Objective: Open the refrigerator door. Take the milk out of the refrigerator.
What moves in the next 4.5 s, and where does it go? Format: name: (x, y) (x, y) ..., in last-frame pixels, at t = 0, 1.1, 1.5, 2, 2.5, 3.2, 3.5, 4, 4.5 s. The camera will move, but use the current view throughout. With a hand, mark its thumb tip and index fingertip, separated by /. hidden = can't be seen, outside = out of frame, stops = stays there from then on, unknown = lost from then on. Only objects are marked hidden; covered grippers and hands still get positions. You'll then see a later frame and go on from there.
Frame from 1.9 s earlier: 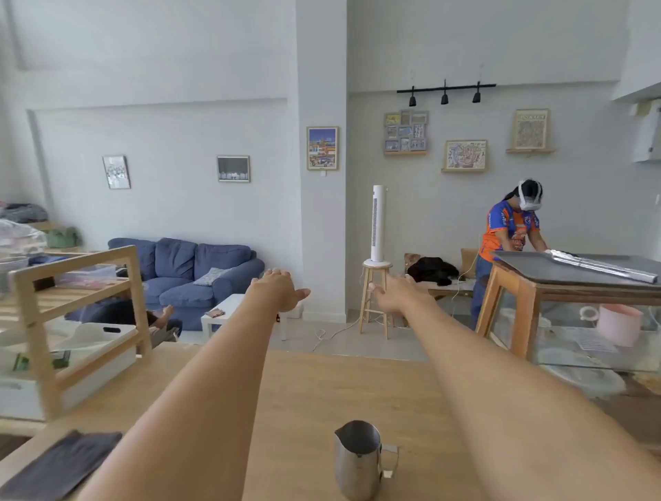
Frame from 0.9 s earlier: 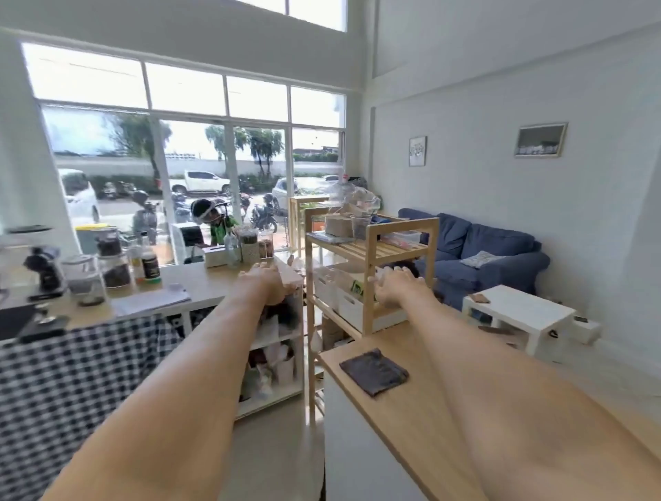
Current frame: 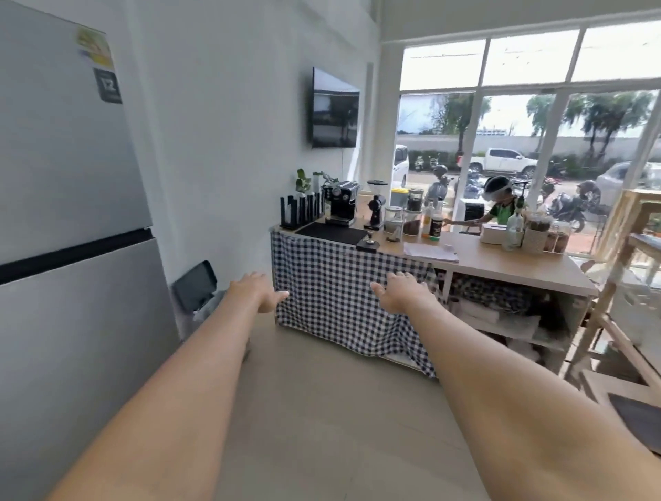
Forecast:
gray lower refrigerator door: (77, 362) (77, 362) (77, 362) (47, 381) (46, 378) (55, 386) (66, 392) (142, 368) (192, 346)
left hand: (288, 291)/(264, 275) outside outside outside outside outside (32, 389)/(19, 384) (170, 357)/(158, 352) (249, 342)/(248, 316)
right hand: (373, 284)/(392, 277) outside/(33, 287) outside outside outside outside/(9, 318) (35, 297)/(58, 314) (153, 281)/(166, 290) (239, 267)/(245, 268)

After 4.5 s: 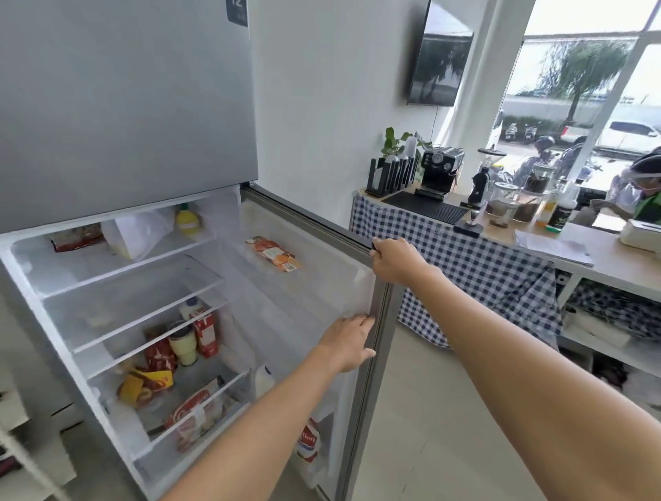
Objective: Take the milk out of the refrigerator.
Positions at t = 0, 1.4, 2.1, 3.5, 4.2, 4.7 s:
gray lower refrigerator door: (305, 331) (334, 343) stops
white plastic milk jug: (264, 383) (264, 383) (264, 383) (277, 383) (260, 381) (240, 391)
blue bottle cap: hidden hidden (252, 356) (285, 367) (255, 365) (237, 364)
left hand: (376, 344)/(372, 309) (253, 367)/(253, 330) (219, 375)/(215, 351) (257, 384)/(260, 390) (258, 387)/(262, 387) (236, 389)/(240, 397)
right hand: (374, 250)/(376, 250) (339, 368)/(367, 351) (273, 388)/(291, 377) (272, 385)/(277, 384) (258, 377)/(259, 375) (235, 384)/(236, 380)

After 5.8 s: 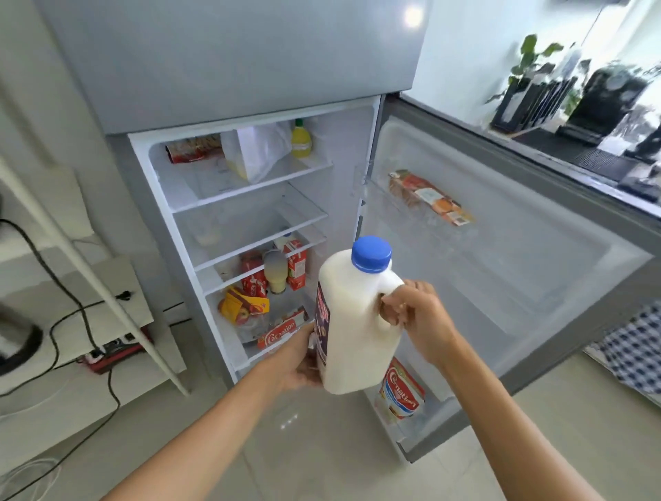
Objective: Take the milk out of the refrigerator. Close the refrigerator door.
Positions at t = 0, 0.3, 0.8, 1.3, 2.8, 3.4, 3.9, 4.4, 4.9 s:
gray lower refrigerator door: (480, 274) (480, 274) (480, 274) (480, 274) (437, 311) (391, 345) (344, 332) (287, 304) (272, 296)
white plastic milk jug: (357, 320) (387, 319) (589, 374) outside outside outside (497, 352) (362, 296) (346, 279)
blue bottle cap: (371, 253) (413, 223) outside outside outside outside (515, 222) (373, 192) (355, 184)
left hand: (325, 321)/(337, 351) (347, 319)/(360, 354) (494, 356)/(487, 405) outside (581, 357)/(569, 333) (421, 370)/(428, 331) (298, 283)/(288, 230) (216, 212)/(194, 156) (207, 207)/(180, 147)
right hand: (384, 305)/(408, 314) (443, 266)/(458, 307) outside outside outside outside (540, 246)/(576, 288) (393, 212)/(417, 240) (374, 201)/(400, 228)

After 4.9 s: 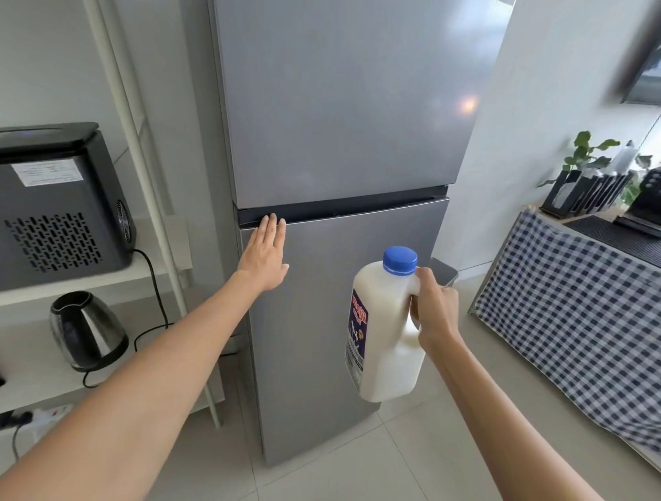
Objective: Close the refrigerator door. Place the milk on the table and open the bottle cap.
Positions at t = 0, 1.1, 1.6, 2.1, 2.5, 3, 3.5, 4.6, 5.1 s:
gray lower refrigerator door: (325, 336) (397, 380) (397, 380) hidden hidden hidden hidden hidden hidden
white plastic milk jug: (386, 329) outside hidden hidden hidden hidden hidden hidden hidden
blue bottle cap: (400, 259) outside hidden hidden hidden hidden hidden hidden hidden
left hand: (288, 261)/(278, 218) outside outside unknown
right hand: (412, 274)/(431, 296) outside unknown

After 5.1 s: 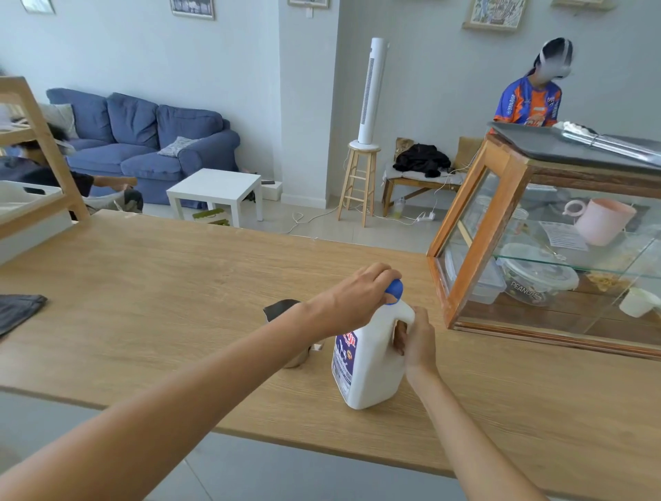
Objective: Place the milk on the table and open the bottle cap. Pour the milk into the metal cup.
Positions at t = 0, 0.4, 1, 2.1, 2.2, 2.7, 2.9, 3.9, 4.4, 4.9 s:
white plastic milk jug: (370, 349) (367, 357) (366, 357) (368, 350) (369, 351) (369, 351) (369, 350) (364, 346) (357, 343) (352, 339)
blue bottle cap: (393, 289) (398, 294) (396, 291) (387, 289) (386, 289) (388, 285) (380, 279) (252, 355) stops
left hand: (386, 291)/(393, 274) (400, 300)/(382, 291) (419, 290)/(377, 280) (385, 294)/(404, 265) (383, 297)/(402, 261) (398, 299)/(397, 272) (391, 296)/(387, 267) (256, 365)/(252, 346) (238, 338)/(242, 328) (245, 330)/(248, 310)
right hand: (411, 312)/(404, 324) (414, 316)/(407, 332) (415, 319)/(403, 337) (417, 319)/(413, 336) (414, 320)/(409, 335) (411, 320)/(404, 330) (416, 319)/(410, 338) (418, 325)/(393, 331) (415, 311)/(393, 335) (396, 298)/(378, 323)

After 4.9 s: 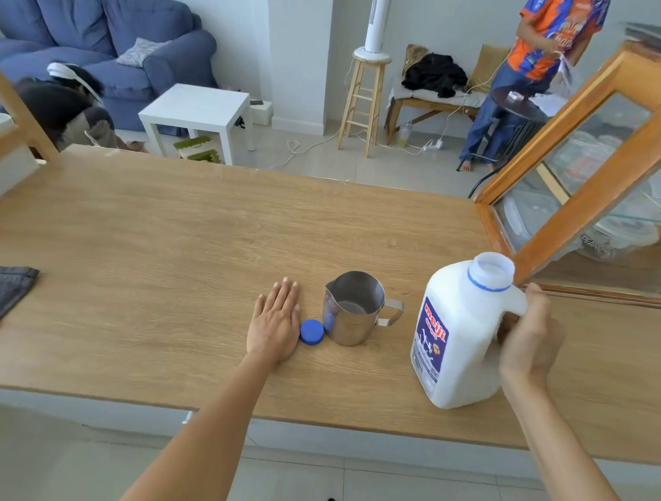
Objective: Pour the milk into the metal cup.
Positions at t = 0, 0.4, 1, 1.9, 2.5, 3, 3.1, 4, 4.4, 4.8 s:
white plastic milk jug: (463, 334) (463, 342) (461, 347) (479, 350) (482, 352) (482, 353) stops
right hand: (527, 286)/(501, 316) (480, 265)/(485, 311) (440, 265)/(461, 304) (436, 272)/(467, 300) stops

